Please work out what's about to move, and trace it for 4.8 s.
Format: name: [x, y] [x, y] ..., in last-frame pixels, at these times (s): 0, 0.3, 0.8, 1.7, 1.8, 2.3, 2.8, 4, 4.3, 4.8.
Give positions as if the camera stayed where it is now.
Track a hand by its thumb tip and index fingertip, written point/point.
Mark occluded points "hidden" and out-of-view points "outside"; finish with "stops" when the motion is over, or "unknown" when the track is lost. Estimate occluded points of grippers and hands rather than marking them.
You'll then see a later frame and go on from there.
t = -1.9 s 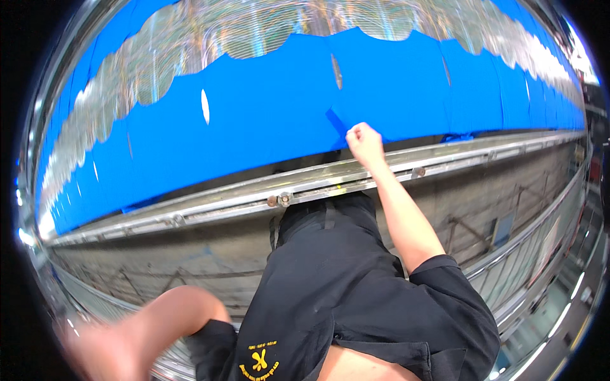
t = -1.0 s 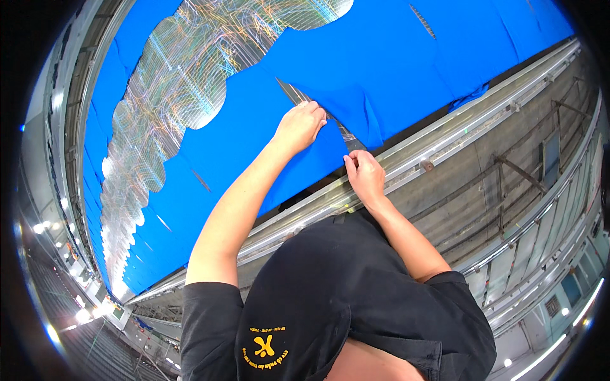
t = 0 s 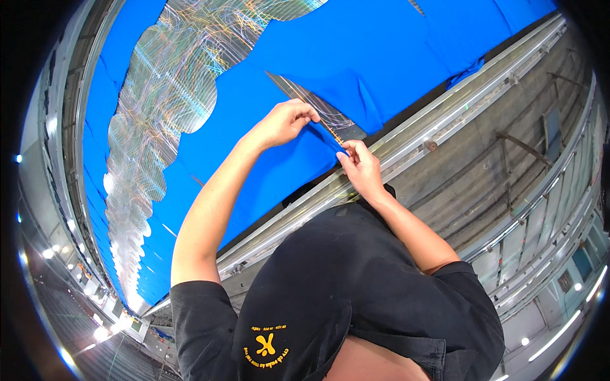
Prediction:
blue fabric panel: [357, 50] [357, 50] [357, 50] [354, 57] [359, 62] [344, 72] stops
blue fabric panel: [248, 143] [246, 141] [249, 147] [249, 151] [249, 151] [249, 151] [249, 151] [243, 161] [246, 150] [247, 155]
left hand: [307, 121]/[315, 118] [308, 129]/[311, 123] [324, 136]/[315, 111] [325, 143]/[324, 139] [324, 145]/[321, 138] [268, 215]/[273, 207] [223, 241]/[223, 233] [215, 229]/[217, 223] [224, 207]/[223, 199] [233, 192]/[231, 190]
right hand: [339, 155]/[344, 148] [340, 154]/[342, 151] [362, 133]/[370, 132] [343, 127]/[342, 106] [327, 119]/[324, 88] [302, 144]/[294, 117] [236, 228]/[229, 208] [241, 217]/[244, 216] [268, 191]/[273, 190] [257, 217]/[263, 214]

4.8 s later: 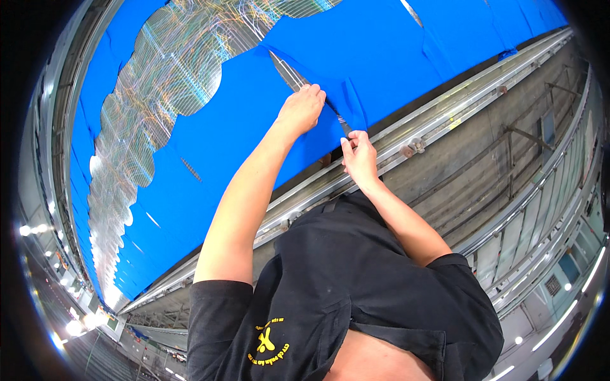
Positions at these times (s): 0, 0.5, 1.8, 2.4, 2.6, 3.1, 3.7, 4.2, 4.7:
blue fabric panel: [243, 129] [240, 130] [247, 142] [244, 139] [244, 139] [244, 139] [237, 147] [238, 136] [229, 147]
left hand: [321, 104]/[317, 102] [317, 109]/[320, 104] [352, 174]/[351, 144] [335, 128]/[333, 139] [328, 132]/[324, 139] [273, 200]/[279, 198] [211, 239]/[217, 236] [210, 201]/[210, 195] [221, 182]/[221, 177]
right hand: [342, 141]/[348, 141] [344, 141]/[348, 139] [359, 126]/[371, 122] [354, 126]/[356, 119] [342, 110]/[344, 82] [296, 144]/[294, 131] [237, 208]/[243, 204] [267, 172]/[273, 170] [245, 209]/[253, 206]

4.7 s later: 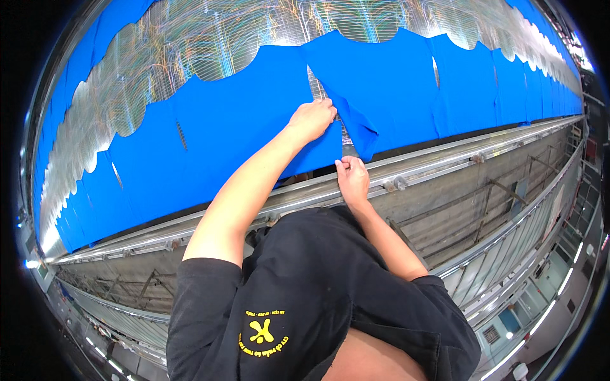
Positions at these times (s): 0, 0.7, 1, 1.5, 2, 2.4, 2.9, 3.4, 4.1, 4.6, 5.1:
blue fabric panel: [383, 88] [383, 88] [383, 88] [383, 88] [390, 90] [378, 98] [385, 95] [380, 99] stops
left hand: [329, 120]/[329, 116] [323, 122]/[325, 119] [315, 132]/[320, 131] [324, 129]/[324, 104] [339, 176]/[339, 153] [337, 140]/[334, 149] [309, 171]/[306, 166] [244, 206]/[247, 199] [168, 209]/[173, 205] [200, 166]/[201, 159] [210, 160]/[208, 155]
right hand: [337, 161]/[344, 162] [332, 162]/[336, 159] [327, 165]/[328, 164] [338, 159]/[338, 160] [368, 143]/[378, 143] [353, 166]/[356, 163] [331, 126]/[335, 99] [280, 165]/[276, 143] [211, 191]/[216, 190] [257, 161]/[264, 164] [218, 189]/[225, 191]

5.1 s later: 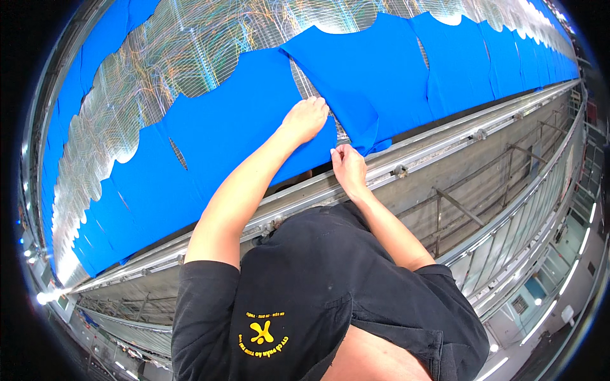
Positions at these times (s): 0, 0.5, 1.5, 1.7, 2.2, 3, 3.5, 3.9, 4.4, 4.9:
blue fabric panel: [376, 76] [376, 76] [384, 86] [362, 87] [359, 99] [358, 104] [412, 95] stops
blue fabric panel: [238, 124] [238, 126] [242, 131] [241, 142] [238, 139] [238, 139] [238, 139] [252, 133] [365, 88] [365, 88]
blue fabric panel: [151, 189] [151, 189] [151, 189] [151, 189] [151, 189] [151, 189] [151, 189] [151, 189] [229, 143] [236, 138]
blue fabric panel: [112, 224] [112, 224] [112, 224] [112, 224] [112, 224] [112, 224] [112, 224] [112, 224] [112, 224] [161, 177]
left hand: [324, 118]/[321, 113] [319, 119]/[324, 114] [341, 154]/[329, 120] [340, 169]/[334, 137] [339, 138]/[342, 142] [301, 165]/[294, 158] [213, 219]/[217, 211] [176, 234]/[181, 228] [199, 201]/[198, 193] [204, 175]/[202, 170]
right hand: [332, 151]/[339, 153] [327, 158]/[337, 154] [350, 146]/[353, 152] [350, 140]/[367, 141] [333, 168]/[335, 164] [300, 154]/[296, 127] [232, 210]/[230, 201] [215, 199]/[222, 196] [250, 170]/[258, 169] [220, 203]/[226, 203]

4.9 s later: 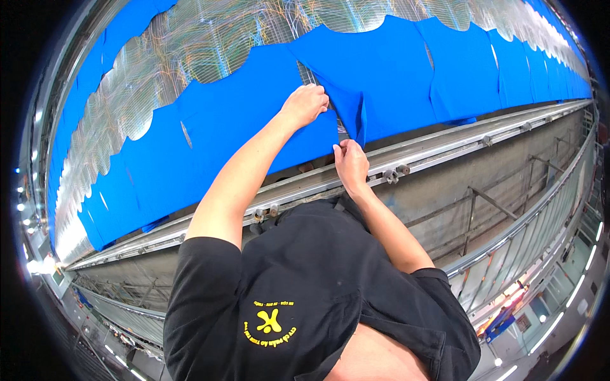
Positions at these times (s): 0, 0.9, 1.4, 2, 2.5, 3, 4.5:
blue fabric panel: [383, 76] [383, 76] [383, 76] [373, 79] [370, 87] stops
left hand: [326, 110]/[323, 105] [313, 121]/[320, 120] [311, 106]/[306, 83] [332, 132]/[339, 134] [322, 137]/[321, 137] [234, 193]/[241, 188] [213, 153]/[212, 149]
right hand: [336, 146]/[342, 147] [327, 154]/[327, 155] [338, 147]/[339, 150] [342, 149]/[347, 147] [355, 119]/[362, 97] [265, 160]/[266, 154] [225, 189]/[231, 189]

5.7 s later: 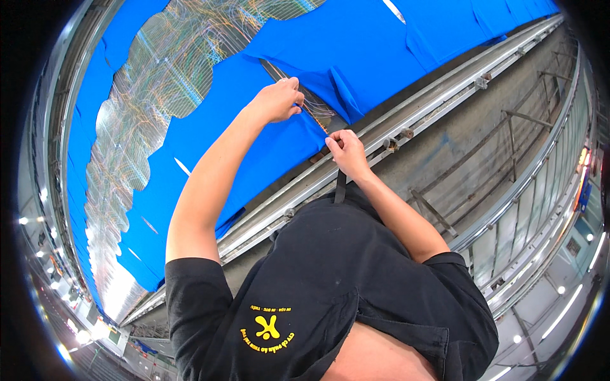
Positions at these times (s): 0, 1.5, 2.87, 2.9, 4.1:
blue fabric panel: [229, 129] [238, 137] hidden hidden hidden
left hand: [297, 112]/[296, 105] [316, 130]/[313, 140] [309, 267]/[311, 262] [308, 269]/[309, 263] [308, 262]/[311, 253]
right hand: [327, 140]/[330, 140] [337, 100]/[333, 76] [318, 280]/[320, 273] [318, 283]/[318, 277] [328, 275]/[325, 269]

